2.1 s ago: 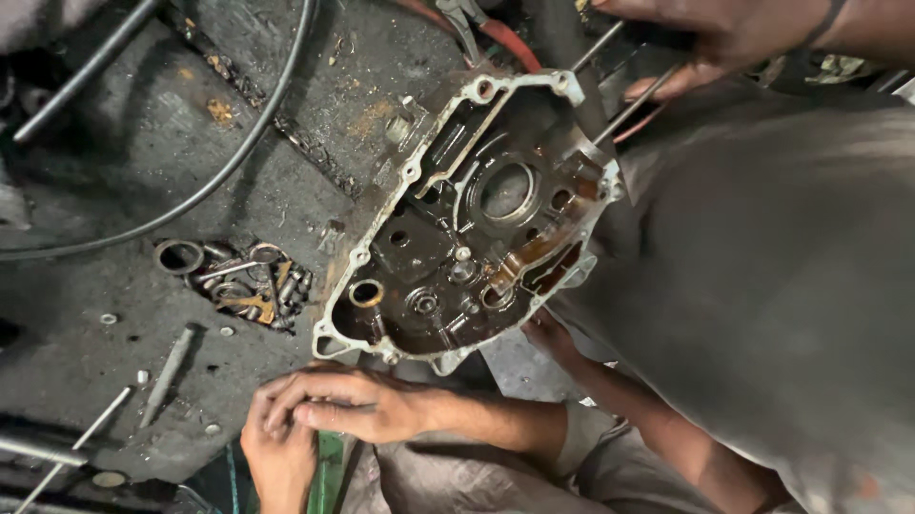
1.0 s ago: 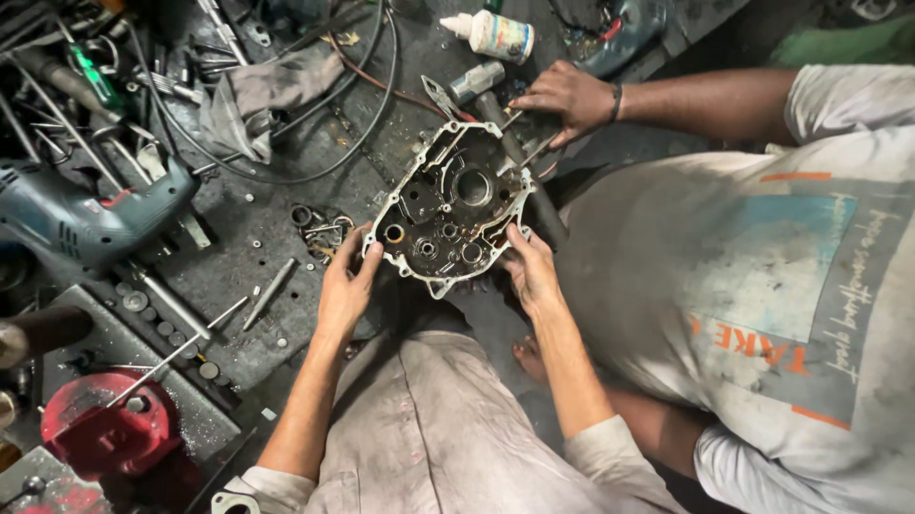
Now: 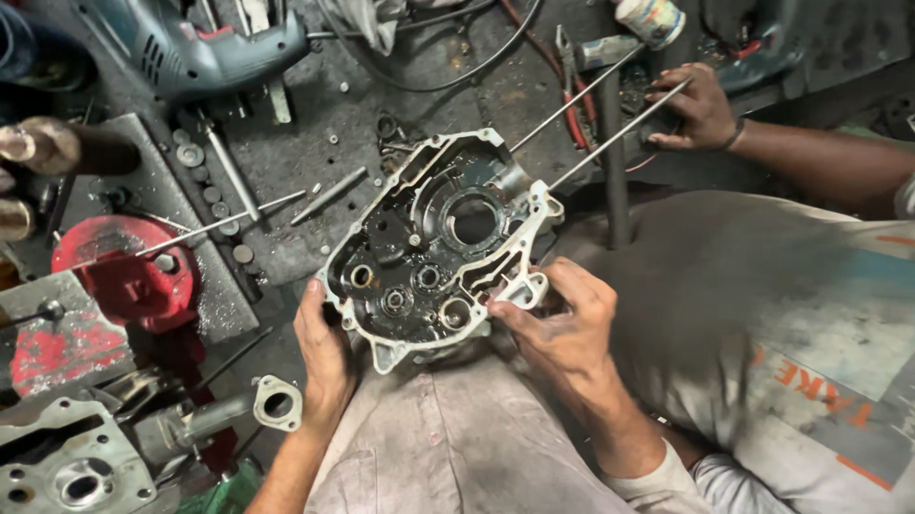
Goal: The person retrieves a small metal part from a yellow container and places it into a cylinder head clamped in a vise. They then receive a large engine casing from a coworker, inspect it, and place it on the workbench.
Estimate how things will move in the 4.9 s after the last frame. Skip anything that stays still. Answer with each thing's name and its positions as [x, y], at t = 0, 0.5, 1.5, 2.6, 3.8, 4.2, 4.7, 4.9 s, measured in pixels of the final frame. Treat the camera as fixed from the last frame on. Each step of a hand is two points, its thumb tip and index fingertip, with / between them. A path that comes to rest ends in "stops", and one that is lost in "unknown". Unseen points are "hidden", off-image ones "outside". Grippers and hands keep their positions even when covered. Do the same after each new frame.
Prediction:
metal engine crankcase half with long studs: [436, 250] [420, 280] [387, 203] [399, 206] [425, 242] stops
left hand: [310, 283]/[343, 273] [310, 310]/[341, 300] [361, 272]/[301, 220] [285, 215]/[321, 220] [300, 268]/[339, 248] [305, 276]/[337, 253] [308, 273]/[346, 257] [305, 268]/[343, 246]
right hand: [486, 304]/[526, 282] [464, 329]/[538, 317] [420, 136]/[480, 158] [562, 168]/[524, 111] [589, 218]/[568, 159] [589, 215]/[571, 166] [595, 221]/[576, 174] [596, 225]/[575, 176]

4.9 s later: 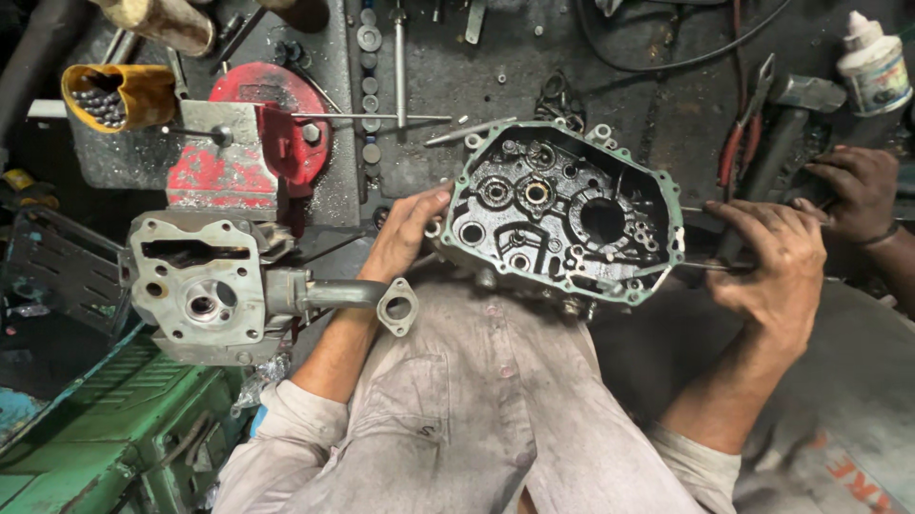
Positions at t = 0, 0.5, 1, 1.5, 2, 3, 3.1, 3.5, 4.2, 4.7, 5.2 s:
metal engine crankcase half with long studs: [560, 214] [557, 189] [552, 184] [614, 193] [556, 151] [551, 113] [543, 111] [536, 111] [532, 112] [546, 104] [564, 91]
left hand: [441, 193]/[469, 186] [441, 215]/[452, 155] [439, 225]/[446, 154] [456, 261]/[461, 175] [467, 194]/[448, 111] [454, 100]/[426, 72] [455, 86]/[424, 68] [470, 62]/[430, 53] [477, 59]/[434, 47] [476, 56]/[432, 44] [473, 45]/[438, 35]
right hand: [713, 266]/[719, 212] [691, 251]/[704, 203] [685, 242]/[701, 198] [768, 259]/[815, 193] [687, 226]/[707, 156] [712, 107]/[712, 71] [665, 116]/[665, 79] [595, 131]/[620, 98] [594, 127]/[619, 99] [636, 168]/[691, 67] [680, 127]/[695, 119]

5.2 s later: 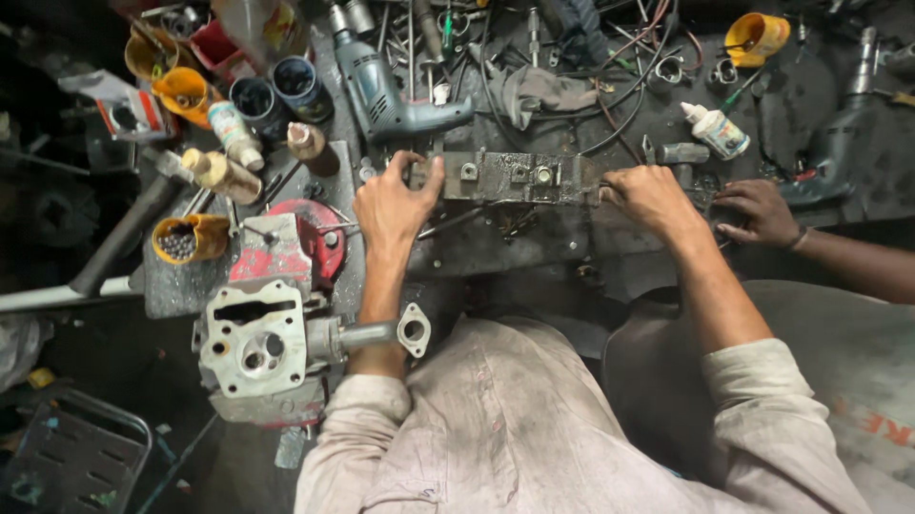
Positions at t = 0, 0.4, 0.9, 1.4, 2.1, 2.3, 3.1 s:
grey cloth rag: [540, 94] [540, 94] [540, 94] [540, 94] [540, 94] [516, 90] [516, 268]
left hand: [439, 160]/[415, 162] [438, 157]/[420, 167] [434, 141]/[418, 153] [430, 137]/[414, 142] [450, 246]/[435, 228] [454, 251]/[440, 233] [508, 263]/[510, 246]
right hand: [603, 194]/[612, 188] [603, 202]/[603, 198] [595, 189]/[594, 174] [578, 175]/[581, 153] [559, 112]/[561, 86] [538, 106]/[531, 81] [514, 253]/[506, 216]

